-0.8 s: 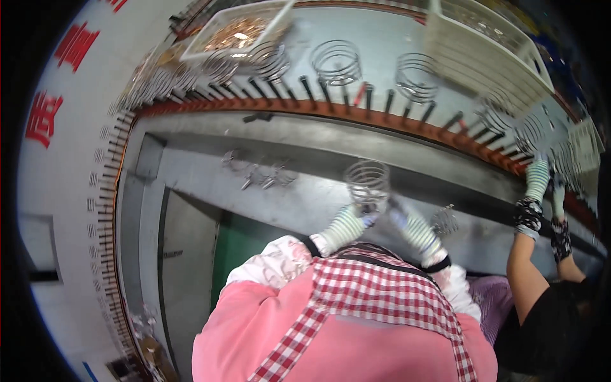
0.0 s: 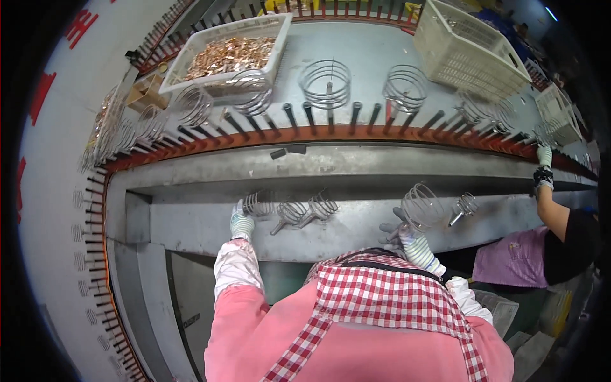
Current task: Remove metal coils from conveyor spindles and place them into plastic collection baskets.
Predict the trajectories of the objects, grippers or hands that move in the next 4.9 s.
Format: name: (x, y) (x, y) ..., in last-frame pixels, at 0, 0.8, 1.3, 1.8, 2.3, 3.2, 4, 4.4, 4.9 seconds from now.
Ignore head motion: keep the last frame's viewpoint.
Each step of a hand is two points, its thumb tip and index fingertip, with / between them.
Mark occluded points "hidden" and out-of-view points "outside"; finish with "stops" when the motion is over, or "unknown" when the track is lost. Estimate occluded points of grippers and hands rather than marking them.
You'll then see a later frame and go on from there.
steel wire coil: (421, 206) (534, 166) (507, 128) (487, 91) (451, 72) (520, 92) stops
steel wire coil: (256, 204) (254, 204) (280, 203) (283, 205) (287, 209) (392, 196) (551, 145) (527, 105) (501, 99)
steel wire coil: (291, 213) (291, 213) (291, 213) (291, 213) (291, 213) hidden (359, 204) (386, 197) (434, 182)
left hand: (245, 216)/(237, 203) (258, 216)/(256, 214) (284, 212)/(280, 208) (274, 225)/(282, 216) (301, 219)/(297, 215) (386, 217)/(372, 201) (358, 219)/(354, 217) (389, 213)/(387, 211) (428, 198)/(430, 184)
right hand: (403, 223)/(393, 211) (502, 152)/(498, 147) (451, 125)/(454, 120) (450, 94)/(451, 89) (408, 94)/(407, 92) (404, 222)/(391, 203) (517, 133)/(510, 126) (506, 105)/(504, 106) (485, 123)/(485, 117)

